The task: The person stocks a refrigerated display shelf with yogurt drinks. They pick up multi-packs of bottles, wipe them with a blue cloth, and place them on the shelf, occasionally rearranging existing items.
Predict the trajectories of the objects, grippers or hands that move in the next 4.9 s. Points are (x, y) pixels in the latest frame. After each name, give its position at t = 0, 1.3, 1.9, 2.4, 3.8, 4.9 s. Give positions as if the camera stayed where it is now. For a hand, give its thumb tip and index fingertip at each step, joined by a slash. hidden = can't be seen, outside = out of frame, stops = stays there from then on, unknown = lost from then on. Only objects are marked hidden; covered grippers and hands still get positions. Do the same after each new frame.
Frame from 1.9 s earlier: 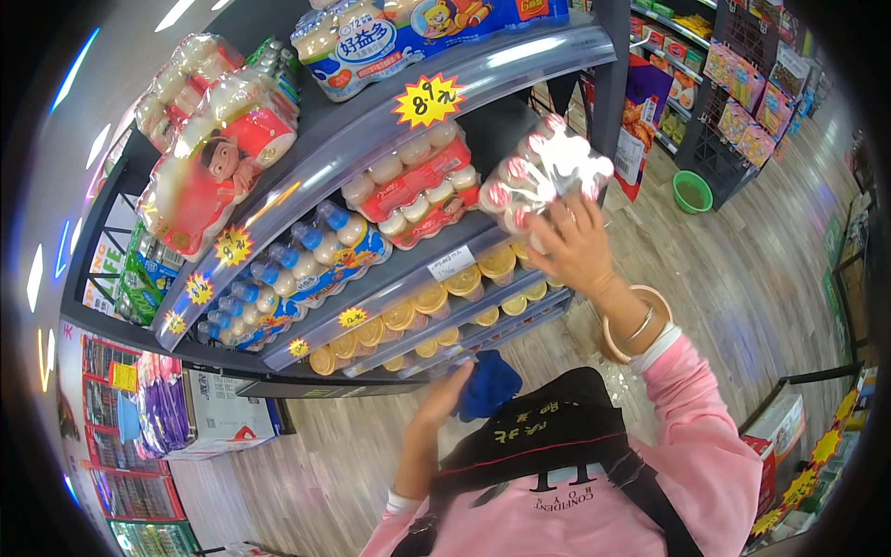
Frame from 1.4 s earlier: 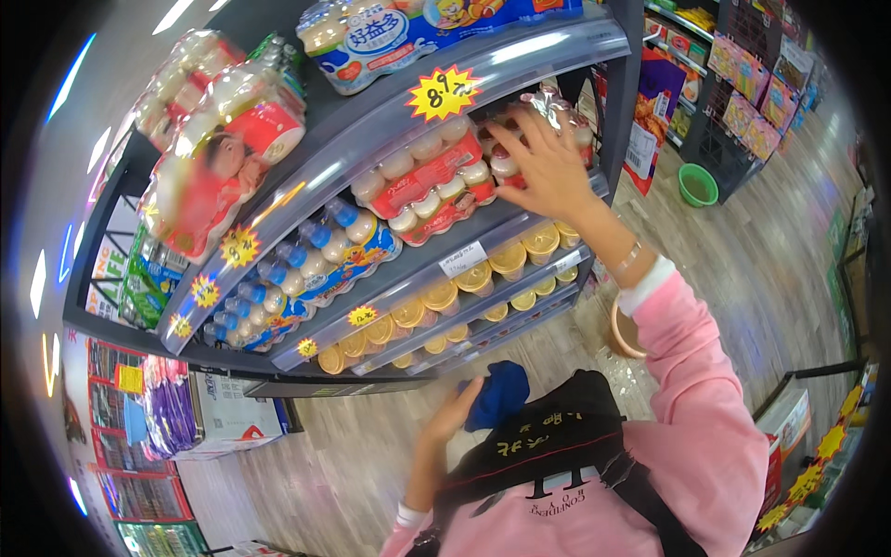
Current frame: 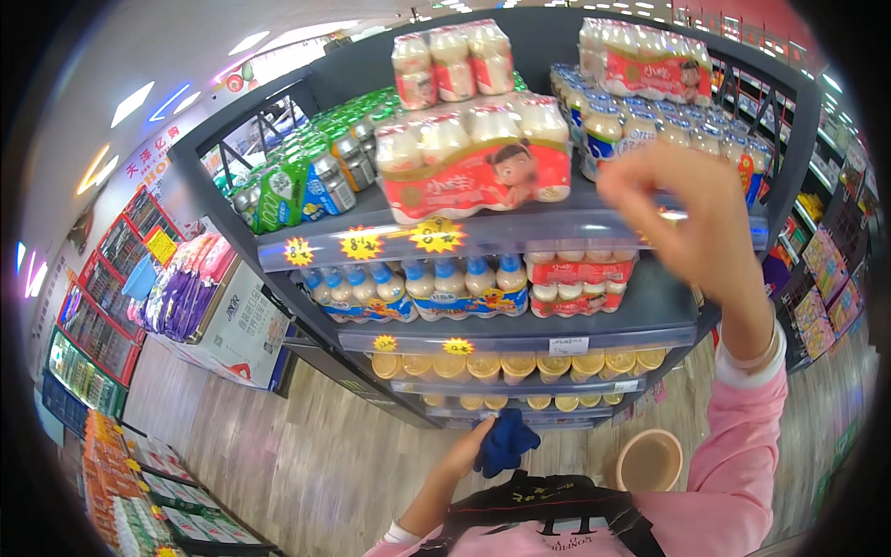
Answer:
red-label yogurt drink multi-pack: (473, 157) (514, 394) (625, 414) (672, 428) (714, 369) (692, 283)
blue cloth: (507, 441) (543, 486) (556, 367) (573, 375) (616, 466) (614, 399)
left hand: (488, 415)/(509, 420) (435, 380)/(501, 368) (527, 383)/(560, 380) (569, 421)/(578, 383) (614, 406)/(613, 406) (618, 363)/(618, 359)
right hand: (614, 195)/(616, 184) (524, 444)/(493, 447) (656, 439)/(651, 394) (640, 457)/(650, 413) (711, 391)/(714, 344) (650, 321)/(664, 279)

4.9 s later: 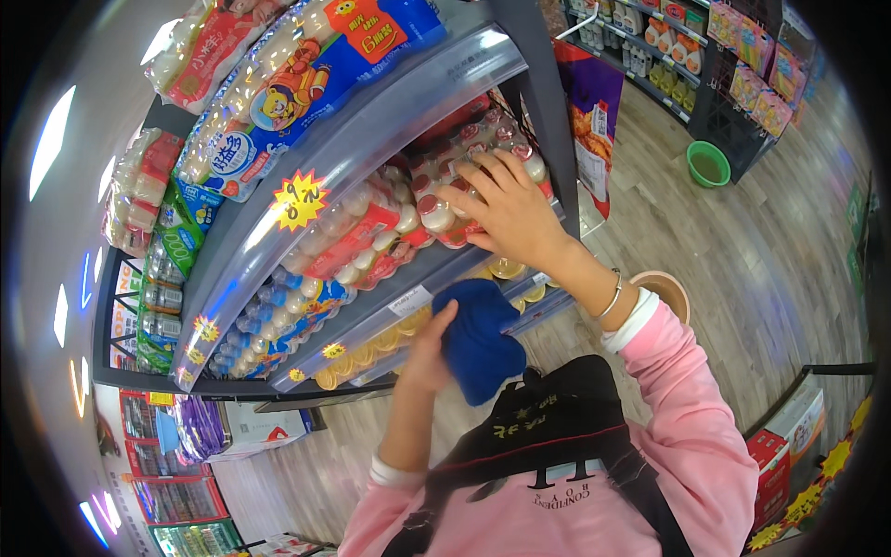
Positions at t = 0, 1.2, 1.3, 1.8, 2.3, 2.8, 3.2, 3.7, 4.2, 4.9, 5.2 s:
red-label yogurt drink multi-pack: (473, 174) (475, 155) (482, 156) (476, 157) (479, 150) (473, 151) (476, 153) (478, 149) (463, 164) (477, 150) (477, 150)
blue cloth: (479, 338) (439, 213) (441, 212) (432, 208) (436, 200) (434, 204) (437, 205) (437, 204) (419, 215) (437, 203) (435, 203)
left hand: (456, 303)/(467, 290) (433, 130)/(413, 125) (435, 129)/(414, 126) (436, 129)/(413, 125) (439, 124)/(421, 122) (433, 126)/(413, 124) (439, 128)/(416, 127) (440, 126)/(422, 126) (425, 139)/(415, 140) (437, 129)/(413, 126) (436, 127)/(418, 127)
right hand: (473, 235)/(443, 189) (474, 213)/(485, 190) (475, 213)/(491, 188) (465, 216)/(499, 195) (464, 211)/(499, 184) (462, 215)/(492, 189) (463, 213)/(493, 189) (463, 212)/(493, 183) (463, 230)/(483, 194) (464, 215)/(490, 190) (466, 216)/(492, 191)

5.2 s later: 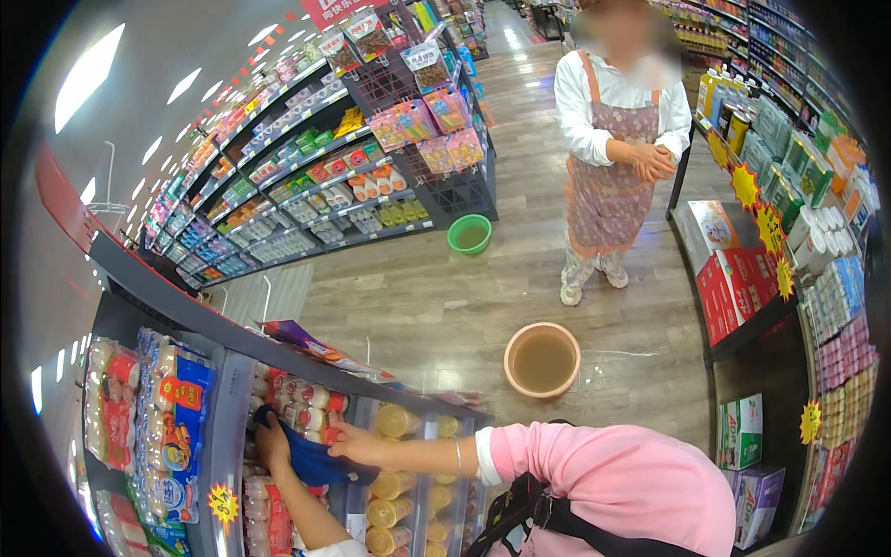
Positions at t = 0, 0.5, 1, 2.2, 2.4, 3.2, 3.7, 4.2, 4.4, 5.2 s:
red-label yogurt drink multi-pack: (302, 405) (302, 407) (308, 398) (292, 412) (294, 419) (282, 421) (274, 416) (274, 415) (274, 416) (275, 401)
blue cloth: (313, 458) (314, 461) (331, 458) (342, 464) (363, 487) (346, 477) (345, 467) (348, 468) (347, 468) (346, 458)
left hand: (268, 410)/(261, 417) (270, 411)/(261, 421) (293, 416)/(264, 414) (317, 469)/(292, 468) (323, 485)/(318, 476) (305, 480)/(313, 454) (305, 467)/(309, 441) (311, 466)/(314, 440) (308, 469)/(311, 440) (314, 461)/(313, 435)
right hand: (328, 451)/(333, 422) (325, 451)/(334, 416) (323, 443)/(332, 412) (339, 438)/(308, 422) (334, 440)/(291, 413) (308, 450)/(284, 418) (300, 443)/(284, 412) (294, 442)/(281, 411) (291, 443)/(280, 415) (293, 440)/(278, 424)

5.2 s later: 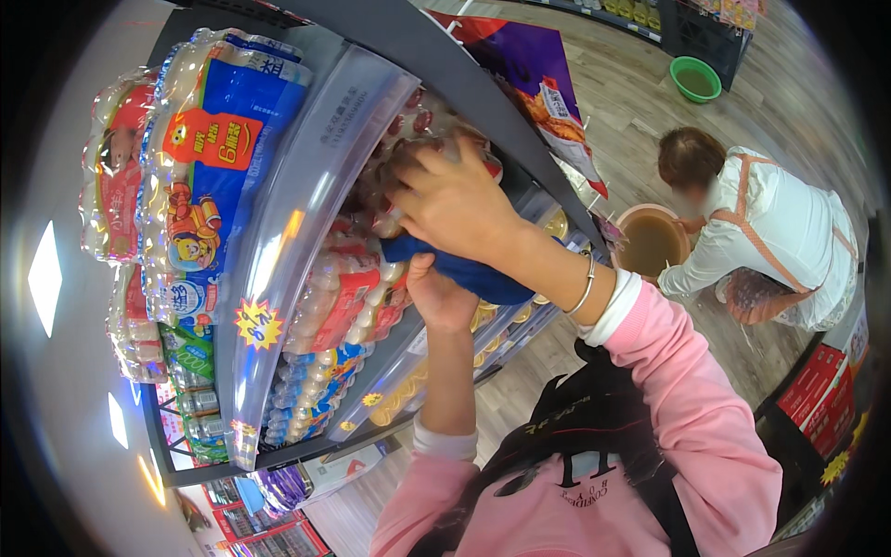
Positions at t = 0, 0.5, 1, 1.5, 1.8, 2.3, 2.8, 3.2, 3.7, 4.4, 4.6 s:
red-label yogurt drink multi-pack: (411, 160) hidden hidden hidden (417, 122) hidden hidden hidden hidden hidden hidden
blue cloth: (466, 270) (394, 201) (462, 231) (430, 240) (449, 240) (458, 225) (442, 240) (449, 238) (447, 244) (464, 233) (466, 232)
left hand: (423, 256)/(440, 219) (347, 183)/(357, 153) (394, 234)/(401, 216) (431, 242)/(418, 221) (429, 241)/(416, 220) (426, 236)/(419, 222) (404, 244)/(397, 238) (406, 238)/(401, 241) (403, 246)/(391, 251) (416, 238)/(402, 249) (418, 238)/(405, 249)
right hand: (412, 222)/(401, 193) (333, 146)/(324, 138) (349, 170)/(367, 122) (364, 142)/(377, 94) (364, 180)/(383, 131) (494, 310)/(483, 296) outside (625, 124)/(622, 137) (692, 291)/(696, 307) (691, 284)/(690, 291) (687, 292)/(691, 307)

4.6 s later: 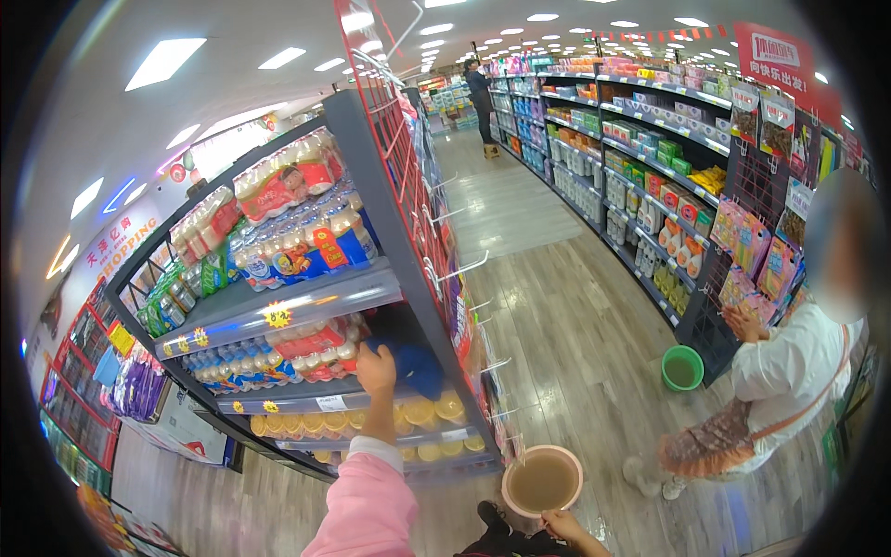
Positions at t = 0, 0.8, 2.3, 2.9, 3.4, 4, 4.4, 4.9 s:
blue cloth: (411, 368) (408, 365) (416, 366) (450, 396) (549, 475) stops
left hand: (381, 347)/(369, 347) (377, 346)/(367, 346) (382, 345)/(370, 345) (450, 417)/(451, 398) (252, 193)/(232, 160) (305, 191)/(282, 136) stops
right hand: (544, 513)/(540, 525) (555, 504)/(551, 518) (557, 512)/(553, 525) (540, 474)/(528, 456) (581, 450)/(560, 453) (579, 450)/(564, 454) (578, 451)/(566, 454) (571, 451)/(558, 456)

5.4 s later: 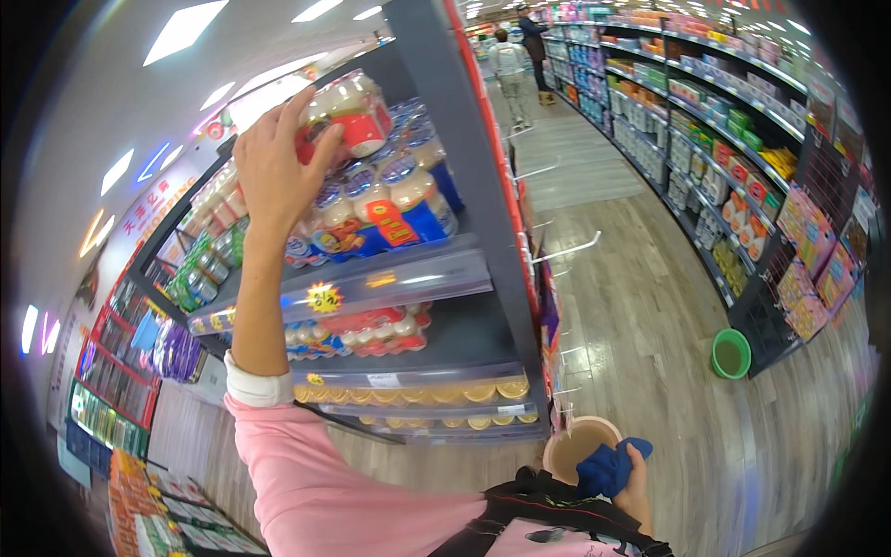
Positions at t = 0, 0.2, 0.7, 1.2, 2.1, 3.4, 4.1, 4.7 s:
red-label yogurt drink multi-pack: (331, 123) (316, 135) (313, 134) (307, 144) (297, 142) (210, 134) (231, 256) (280, 414)
blue cloth: (610, 468) (607, 466) (600, 459) (594, 456) (337, 260) (350, 259) (358, 310) (292, 540)
left hand: (335, 131)/(312, 93) (312, 142)/(289, 103) (298, 128)/(279, 105) (278, 176)/(267, 132) (226, 173)/(263, 166) (116, 245)/(160, 166) (194, 322)/(208, 279) (280, 510)/(282, 465)
right hand: (631, 444)/(618, 447) (627, 442)/(614, 446) (616, 437)/(599, 437) (608, 434)/(595, 438) (294, 195)/(361, 118) (291, 175)/(335, 51) (324, 248)/(292, 164) outside/(261, 523)

